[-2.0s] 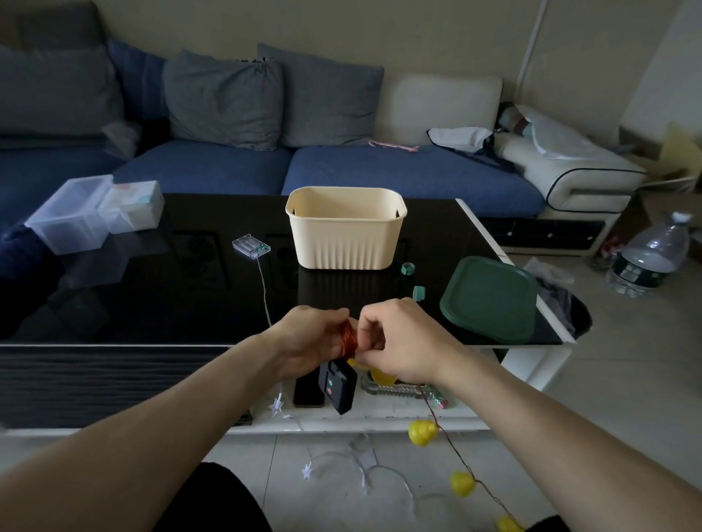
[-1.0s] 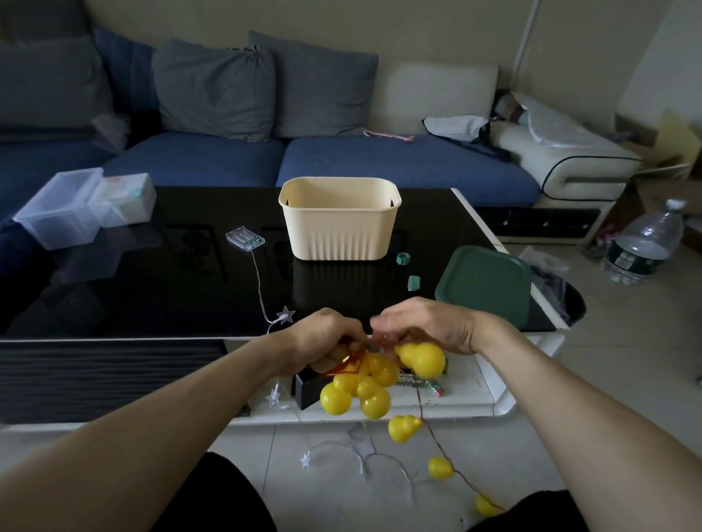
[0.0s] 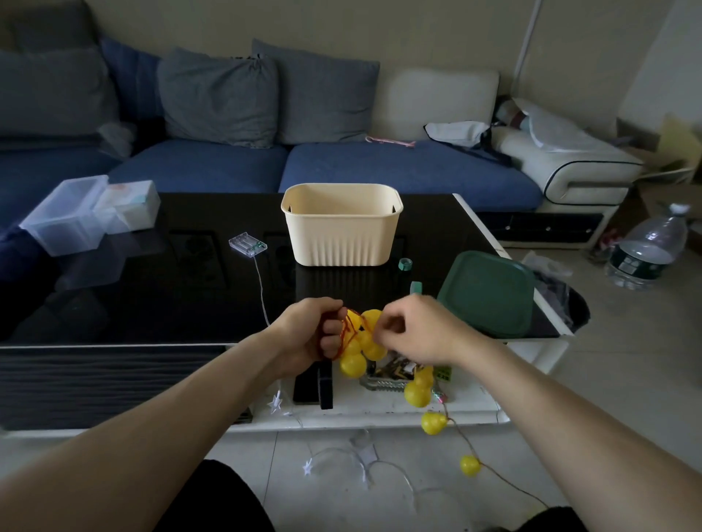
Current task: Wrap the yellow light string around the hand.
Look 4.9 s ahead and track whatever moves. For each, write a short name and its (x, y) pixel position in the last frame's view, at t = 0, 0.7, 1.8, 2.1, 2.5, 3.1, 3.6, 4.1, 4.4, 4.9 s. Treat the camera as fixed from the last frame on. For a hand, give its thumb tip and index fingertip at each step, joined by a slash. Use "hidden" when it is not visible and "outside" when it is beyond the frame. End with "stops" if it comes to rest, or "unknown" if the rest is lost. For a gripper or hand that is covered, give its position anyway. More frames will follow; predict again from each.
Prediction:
yellow gourd light string with red wire: (360, 347) (355, 346) (364, 362) (362, 365) (364, 390) (365, 375) (355, 371) (359, 366) (343, 339) (345, 340)
left hand: (342, 305)/(342, 317) (342, 299)/(361, 301) (360, 322)/(358, 336) (366, 327)/(358, 347) (372, 335)/(348, 358) (361, 310)/(353, 333) (345, 324)/(336, 336) (348, 311)/(342, 334) (317, 285)/(335, 301) (332, 285)/(349, 297)
right hand: (373, 332)/(374, 339) (370, 332)/(369, 326) (367, 363)/(370, 355) (363, 354)/(373, 356) (363, 344)/(362, 340) (363, 344)/(374, 339) (385, 316)/(413, 311) (381, 298)/(401, 306) (366, 330)/(347, 321) (363, 325)/(351, 328)

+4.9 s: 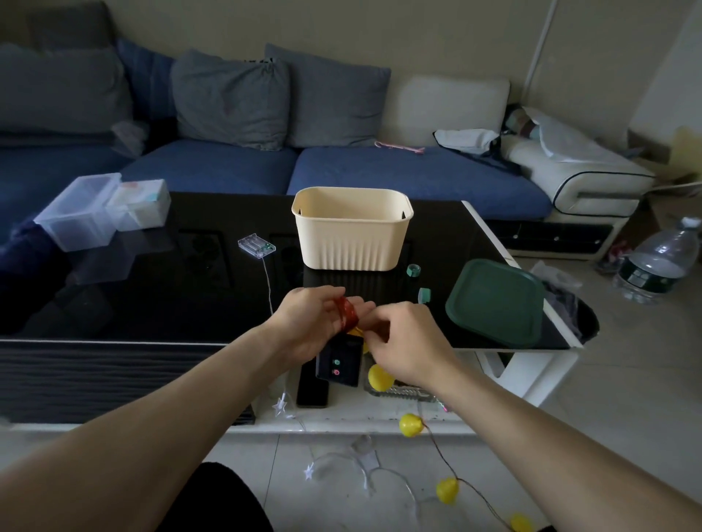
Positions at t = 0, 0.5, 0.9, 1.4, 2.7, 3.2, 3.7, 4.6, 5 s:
yellow gourd light string with red wire: (353, 346) (376, 387) (374, 373) (385, 399) (357, 348) (356, 346) (361, 354) (362, 369) (340, 341)
left hand: (343, 289)/(358, 302) (388, 311)/(390, 359) (387, 330)/(379, 360) (395, 335)/(388, 381) (339, 297)/(355, 311) (332, 287)/(365, 300) (342, 319)/(352, 329) (351, 314)/(354, 327) (309, 311)/(309, 306)
right hand: (373, 331)/(360, 333) (378, 345)/(386, 334) (379, 370)/(393, 369) (387, 332)/(394, 336) (380, 340)/(369, 338) (378, 339)/(364, 338) (397, 294)/(398, 303) (358, 345)/(368, 339) (363, 364)/(370, 373)

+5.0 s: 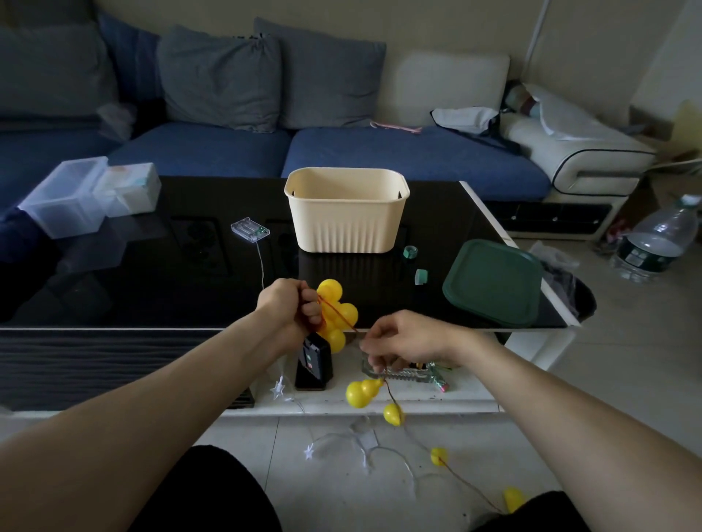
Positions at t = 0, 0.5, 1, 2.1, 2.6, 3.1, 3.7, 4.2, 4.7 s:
yellow gourd light string with red wire: (336, 322) (333, 317) (374, 372) (368, 350) (350, 337) (349, 331) (375, 380) (385, 377) (369, 378)
left hand: (303, 293)/(303, 288) (318, 259)/(328, 282) (374, 284)/(373, 330) (351, 309)/(353, 326) (335, 285)/(364, 302) (338, 276)/(361, 287) (373, 306)/(387, 343) (401, 318)/(379, 347) (368, 299)/(371, 364)
right hand: (359, 346)/(366, 354) (345, 336)/(345, 345) (345, 329)/(360, 303) (386, 293)/(390, 300) (369, 334)/(376, 344) (361, 319)/(362, 330) (366, 366)/(379, 333) (383, 356)/(386, 345) (386, 330)/(372, 330)

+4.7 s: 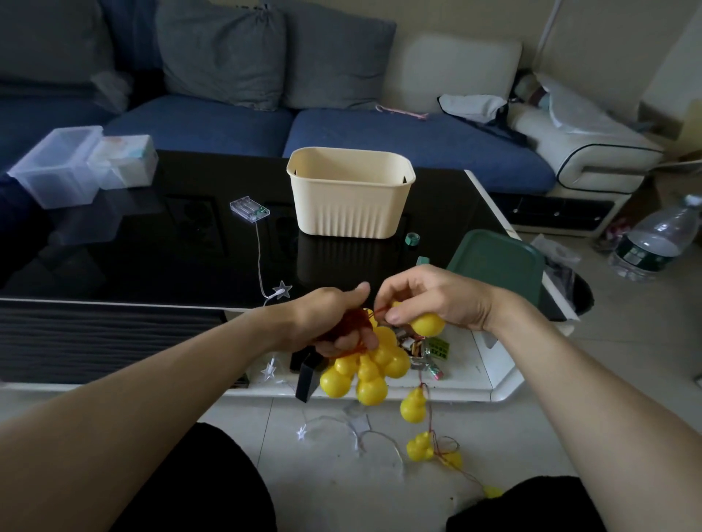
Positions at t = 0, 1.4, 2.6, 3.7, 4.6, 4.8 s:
yellow gourd light string with red wire: (367, 362) (362, 354) (351, 318) (377, 355) (370, 365) (383, 351)
left hand: (370, 283)/(370, 348) (359, 305)/(353, 327) (339, 234)/(363, 275) (381, 271)/(383, 323) (389, 306)/(351, 335) (385, 288)/(362, 321)
right hand: (387, 315)/(373, 314) (405, 252)/(422, 259) (374, 320)/(369, 323) (362, 303)/(366, 319) (397, 307)/(409, 309) (395, 294)/(406, 298)

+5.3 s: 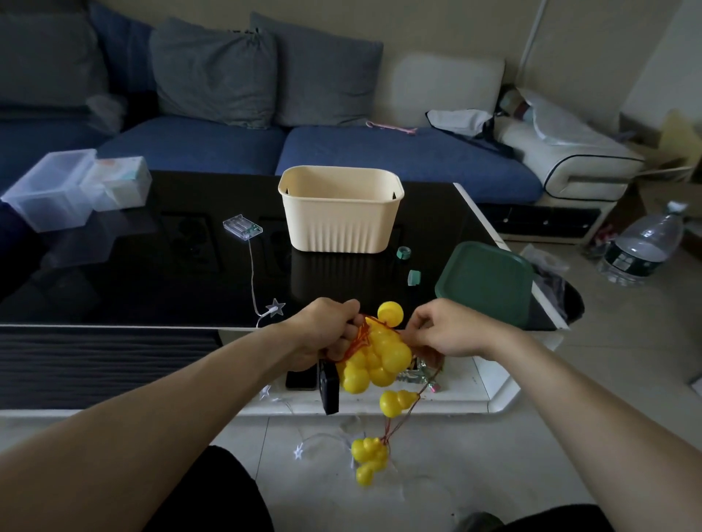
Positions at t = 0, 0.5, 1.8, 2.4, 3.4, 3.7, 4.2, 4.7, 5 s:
yellow gourd light string with red wire: (373, 355) (362, 329) (356, 320) (357, 327) (374, 352) (355, 328) (378, 359) (359, 339) (341, 313)
left hand: (356, 300)/(358, 322) (333, 286)/(340, 302) (343, 285)/(349, 304) (349, 273)/(350, 287) (374, 290)/(366, 319) (348, 275)/(351, 306) (378, 310)/(376, 342) (344, 293)/(342, 317) (318, 272)/(323, 296)
right hand: (393, 334)/(404, 341) (411, 303)/(412, 324) (359, 340)/(365, 348) (366, 337)/(352, 342) (362, 319)/(384, 336) (373, 328)/(381, 344) (372, 306)/(371, 321) (402, 262)/(391, 333) (399, 293)/(396, 307)

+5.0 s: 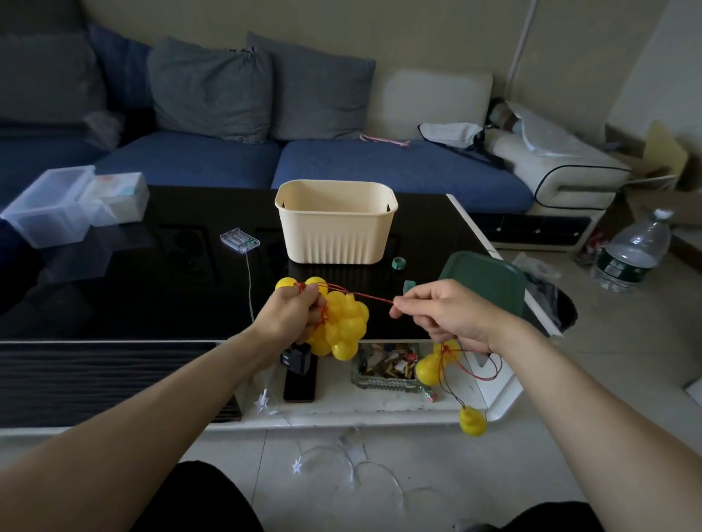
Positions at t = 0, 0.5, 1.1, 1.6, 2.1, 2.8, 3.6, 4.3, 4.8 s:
yellow gourd light string with red wire: (338, 325) (367, 352) (348, 317) (335, 317) (346, 318) (373, 372) (334, 329) (296, 330) (346, 345)
left hand: (315, 284)/(320, 308) (344, 310)/(342, 331) (319, 275)/(340, 287) (324, 279)/(331, 313) (323, 281)/(329, 298) (367, 297)/(370, 338) (329, 285)/(317, 316) (286, 283)/(276, 315) (332, 300)/(321, 324)
right hand: (395, 303)/(392, 318) (390, 265)/(384, 282) (355, 335)/(348, 341) (329, 359)/(342, 374) (331, 359)/(341, 370) (352, 340)/(368, 342) (398, 333)/(411, 353) (466, 359)/(473, 371) (436, 377)/(441, 370)

